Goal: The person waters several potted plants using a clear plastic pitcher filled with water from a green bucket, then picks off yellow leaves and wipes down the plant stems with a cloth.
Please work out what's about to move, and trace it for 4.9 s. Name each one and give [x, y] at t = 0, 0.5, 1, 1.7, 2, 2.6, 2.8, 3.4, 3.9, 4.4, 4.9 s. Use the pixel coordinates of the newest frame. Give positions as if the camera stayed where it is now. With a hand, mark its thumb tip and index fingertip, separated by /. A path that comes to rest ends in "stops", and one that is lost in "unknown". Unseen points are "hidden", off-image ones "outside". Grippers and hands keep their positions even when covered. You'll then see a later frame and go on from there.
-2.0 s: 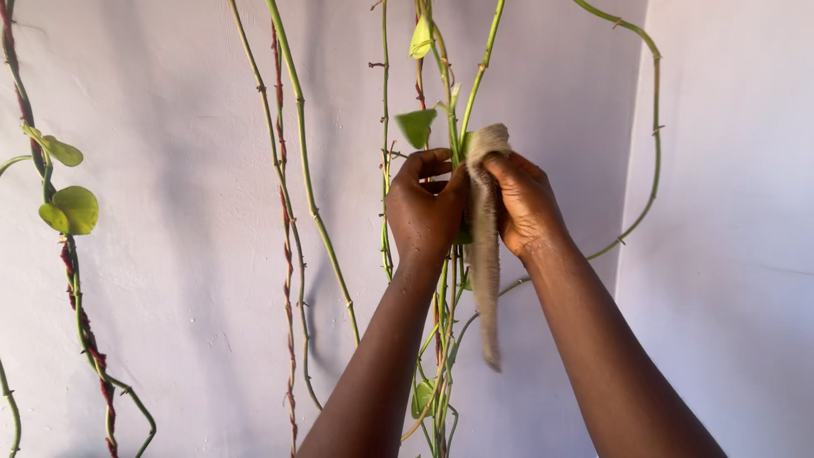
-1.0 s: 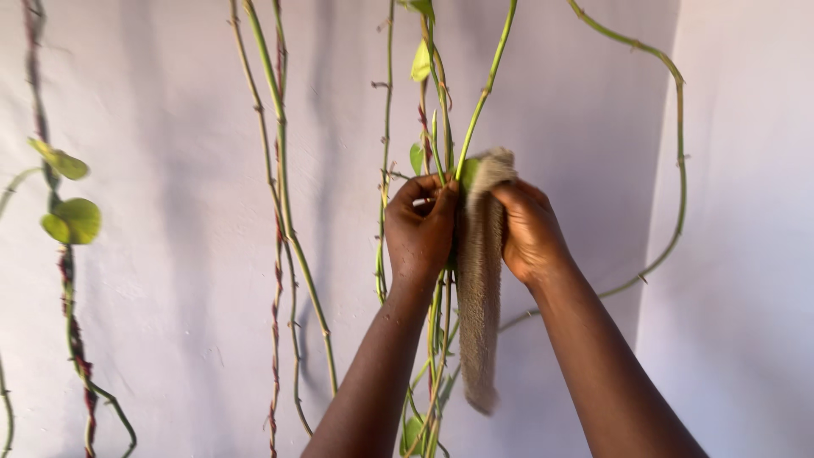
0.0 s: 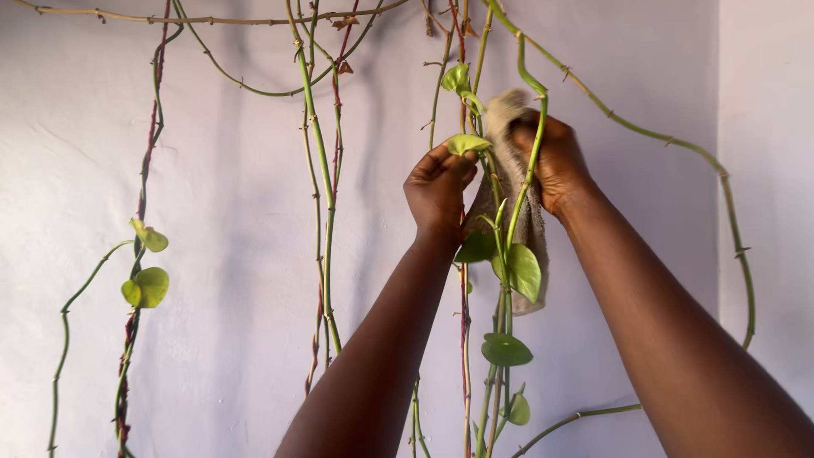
beige cloth: [509, 191] [508, 199] [526, 174] [508, 158] [521, 149] [497, 139] [496, 140] [588, 196] [551, 386] outside outside
left hand: [467, 160]/[458, 143] [479, 159]/[464, 139] [474, 124]/[467, 123] [468, 100]/[458, 94] [465, 89]/[467, 96] [460, 101]/[459, 88] [464, 105]/[454, 90] [496, 145]/[482, 98] [548, 382]/[530, 337] [410, 383]/[444, 375] outside
right hand: [510, 131]/[501, 122] [486, 150]/[479, 135] [527, 107]/[534, 119] [508, 80]/[486, 88] [523, 60]/[514, 76] [471, 74]/[477, 62] [479, 61]/[471, 67] [610, 96]/[598, 84] [565, 316]/[559, 282] [512, 419]/[501, 383] outside

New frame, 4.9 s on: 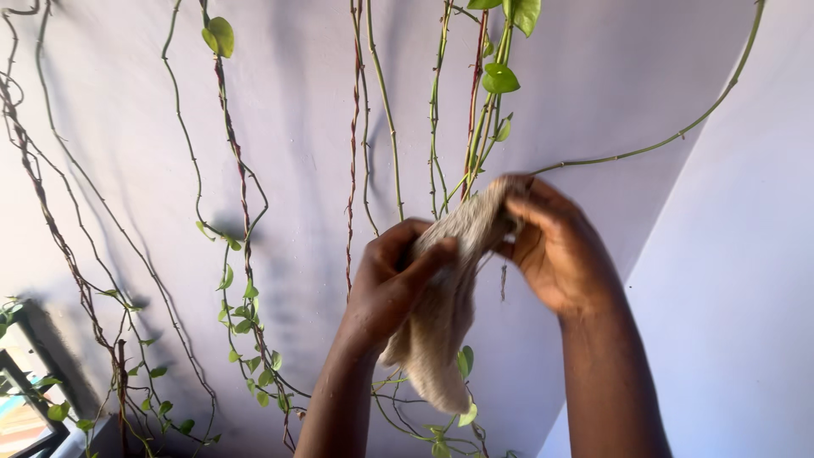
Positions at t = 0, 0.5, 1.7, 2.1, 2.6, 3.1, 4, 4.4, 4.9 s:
beige cloth: [443, 286] [360, 300] [330, 304] [324, 309] [310, 304] [290, 323] [302, 337] [282, 340] [295, 347]
left hand: [450, 241]/[448, 244] [378, 254]/[378, 247] [243, 305]/[242, 302] [252, 351]/[242, 337] [257, 296]/[254, 293] [268, 308]/[271, 304] [261, 315]/[261, 322] [267, 310]/[266, 319] [258, 327]/[262, 315]
right hand: [513, 195]/[494, 189] [404, 265]/[392, 267] [343, 286]/[329, 286] [342, 290]/[320, 290] [317, 290]/[312, 287] [291, 326]/[284, 316] [313, 322]/[311, 317] [281, 339]/[281, 328] [300, 346]/[295, 334]

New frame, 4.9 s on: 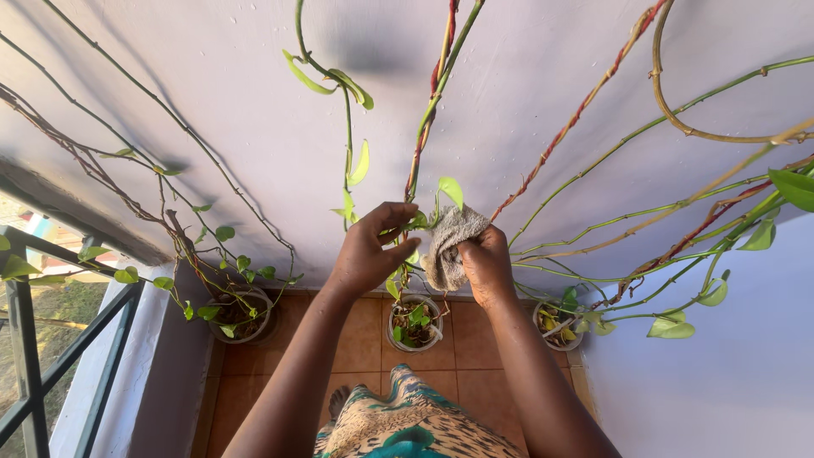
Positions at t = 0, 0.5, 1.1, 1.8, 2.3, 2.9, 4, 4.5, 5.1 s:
beige cloth: [452, 246] [453, 242] [474, 236] [446, 231] [456, 246] [463, 257] [505, 297] [492, 326] [457, 295]
left hand: [417, 234]/[413, 210] [410, 223]/[402, 217] [426, 225]/[422, 215] [425, 235]/[428, 223] [430, 222]/[427, 213] [415, 221]/[388, 189] [429, 316]/[424, 311] [430, 352]/[420, 346] [393, 268]/[378, 257]
right hand: [458, 243]/[448, 227] [464, 224]/[455, 218] [478, 224]/[475, 211] [447, 240]/[447, 215] [471, 228]/[466, 216] [504, 234]/[480, 219] [531, 277]/[512, 270] [506, 308]/[496, 308] [469, 283]/[453, 275]

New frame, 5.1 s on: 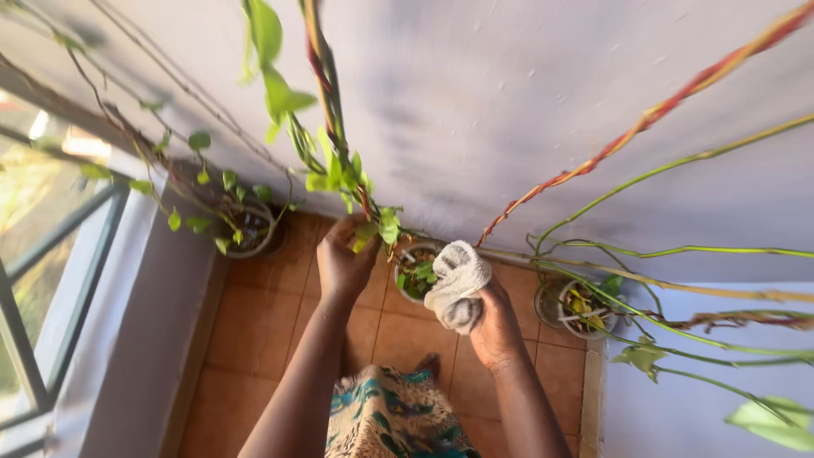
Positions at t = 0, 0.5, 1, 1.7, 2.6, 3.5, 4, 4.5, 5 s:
beige cloth: [457, 285] [415, 280] [427, 294] [421, 307] [409, 328] [440, 331] [510, 341] [482, 310] [470, 298]
left hand: [382, 231]/[367, 212] [397, 262]/[387, 257] [398, 269]/[397, 267] [400, 282]/[404, 268] [410, 296]/[415, 282] [402, 248]/[400, 247] [367, 269]/[369, 261] [403, 229]/[383, 218] [398, 230]/[389, 229]
right hand: [476, 276]/[459, 255] [413, 279]/[416, 264] [447, 282]/[444, 271] [418, 300]/[416, 290] [420, 312]/[415, 306] [456, 325]/[445, 310] [592, 341]/[546, 320] [506, 279]/[477, 271] [468, 268]/[459, 265]

